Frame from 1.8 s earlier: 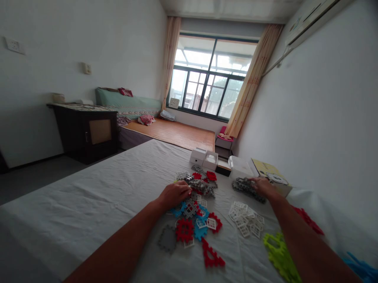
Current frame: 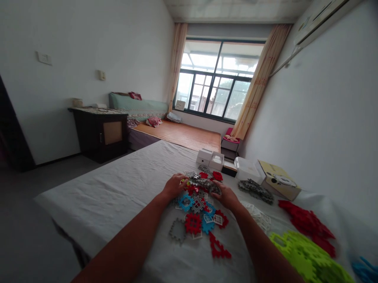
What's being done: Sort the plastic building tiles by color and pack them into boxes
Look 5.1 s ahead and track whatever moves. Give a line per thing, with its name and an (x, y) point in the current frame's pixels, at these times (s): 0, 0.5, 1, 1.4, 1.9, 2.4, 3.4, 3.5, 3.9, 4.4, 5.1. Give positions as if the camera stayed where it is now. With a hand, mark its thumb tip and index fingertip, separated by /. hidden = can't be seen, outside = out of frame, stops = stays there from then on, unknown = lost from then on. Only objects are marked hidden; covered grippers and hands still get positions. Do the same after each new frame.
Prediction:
gray square tile: (215, 189) (218, 192) (247, 185) (264, 191) hidden hidden hidden hidden hidden hidden hidden
gray square tile: hidden hidden hidden hidden (214, 193) (214, 191) (238, 187) (245, 186) (252, 187) hidden hidden
left hand: (188, 180)/(189, 180) (185, 177)/(188, 178) (184, 176)/(186, 177) (185, 176)/(187, 177) (184, 177)/(186, 178) (190, 181)/(192, 178) (190, 186)/(194, 182) (191, 186)/(194, 182) (186, 176)/(189, 174) (187, 174)/(190, 171) (197, 185)/(198, 182)
right hand: (213, 194)/(212, 182) (218, 199)/(215, 189) (245, 186)/(246, 184) (265, 195)/(266, 189) (214, 199)/(211, 187) (220, 197)/(214, 187) (243, 184)/(241, 183) (251, 185)/(248, 184) (252, 189)/(253, 183) (216, 186)/(213, 182) (209, 186)/(207, 182)

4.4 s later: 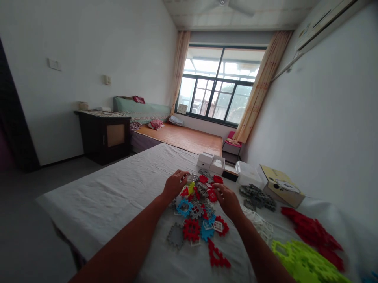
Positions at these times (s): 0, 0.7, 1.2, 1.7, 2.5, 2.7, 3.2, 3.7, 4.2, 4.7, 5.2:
gray square tile: hidden (204, 189) (254, 198) (250, 201) (252, 196) (252, 197) (249, 194) hidden hidden hidden hidden
lime green tile: (191, 188) (192, 192) (192, 191) (192, 191) (192, 191) (192, 191) (192, 191) (193, 187) (228, 196) (283, 249) hidden
left hand: (187, 177)/(190, 175) (197, 189)/(197, 186) (192, 182)/(195, 182) (192, 183)/(194, 183) (191, 183)/(194, 183) (191, 183)/(195, 183) (189, 185)/(192, 183) (195, 188)/(196, 188) (196, 187)/(198, 186) (195, 186)/(197, 187) (193, 186)/(195, 187)
right hand: (216, 190)/(213, 187) (208, 191)/(207, 186) (259, 195)/(260, 192) (258, 211)/(250, 204) (258, 197)/(255, 196) (257, 197)/(255, 197) (256, 196)/(255, 191) (214, 195)/(211, 192) (233, 193)/(230, 191) (282, 249)/(279, 241) (265, 241)/(259, 232)

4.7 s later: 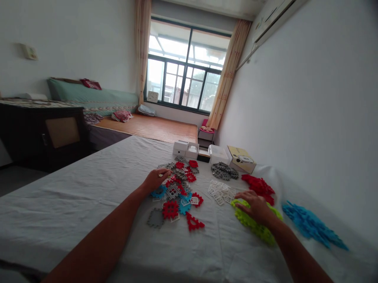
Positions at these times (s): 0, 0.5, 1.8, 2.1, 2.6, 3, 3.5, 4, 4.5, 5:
red tile: hidden hidden (185, 176) (242, 167) (248, 178) hidden hidden hidden hidden hidden
gray square window tile: (173, 192) (173, 192) (173, 192) (173, 192) (173, 192) (188, 183) (201, 175) (227, 172) hidden hidden
gray square tile: hidden hidden hidden hidden hidden hidden hidden hidden (180, 177) (172, 186)
left hand: (170, 173)/(173, 174) (169, 174)/(171, 174) (168, 176)/(169, 177) (168, 176)/(169, 177) (169, 176)/(170, 178) (168, 177)/(169, 179) (169, 177)/(170, 180) (170, 177)/(170, 179) (172, 187)/(174, 183) (172, 180)/(175, 180)
right hand: (240, 205)/(238, 201) (228, 203)/(225, 198) (191, 178)/(187, 174) (242, 167)/(242, 166) (253, 174)/(248, 170) (181, 218)/(174, 203) (204, 175)/(204, 172) (227, 173)/(231, 168) (189, 178)/(187, 176) (177, 186)/(173, 184)

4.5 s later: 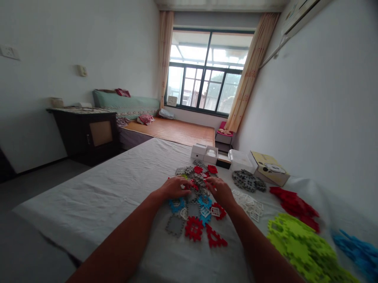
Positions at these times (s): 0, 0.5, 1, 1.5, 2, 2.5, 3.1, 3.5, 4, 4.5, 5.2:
gray square tile: (200, 182) (192, 191) (247, 183) hidden hidden hidden hidden hidden hidden hidden hidden
gray square tile: hidden hidden hidden hidden hidden hidden hidden (200, 182) (249, 183) (244, 182) hidden
left hand: (191, 192)/(193, 188) (191, 185)/(194, 184) (187, 179)/(190, 178) (191, 187)/(194, 183) (190, 185)/(193, 185) (189, 183)/(190, 184) (182, 178)/(184, 178) stops
right hand: (209, 184)/(206, 181) (197, 193)/(192, 189) (255, 179)/(257, 178) (238, 178)/(237, 172) (204, 186)/(202, 185) unknown

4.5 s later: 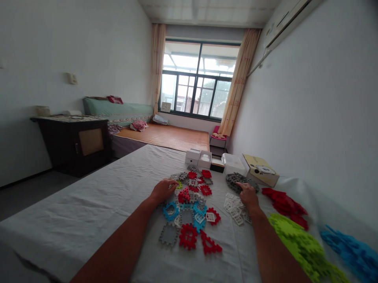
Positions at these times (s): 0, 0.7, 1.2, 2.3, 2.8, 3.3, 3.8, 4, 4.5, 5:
solid gray square tile: (187, 217) (187, 217) (187, 217) (187, 217) (187, 217) (187, 217) (189, 211) (194, 196) (238, 187) hidden
right hand: (244, 193)/(236, 184) (227, 185)/(223, 182) unknown

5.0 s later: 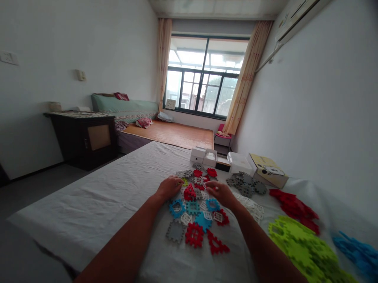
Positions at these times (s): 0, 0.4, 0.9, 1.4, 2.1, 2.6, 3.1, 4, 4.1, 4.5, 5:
gray square tile: hidden (198, 196) (201, 189) (237, 182) hidden hidden hidden hidden hidden hidden hidden
blue tile with round hole: (177, 208) (177, 208) (177, 208) (177, 208) (177, 208) (179, 210) (181, 199) (203, 186) (201, 187) (193, 199) (193, 199)
right hand: (210, 189)/(208, 183) (200, 200)/(196, 193) (207, 187)/(205, 186) (240, 180)/(241, 181) (204, 190)/(200, 187) (190, 211)/(182, 200) (190, 199)/(186, 197) (216, 185)/(216, 186) (214, 185)/(214, 187) (220, 182)/(220, 183) (223, 180)/(222, 176)

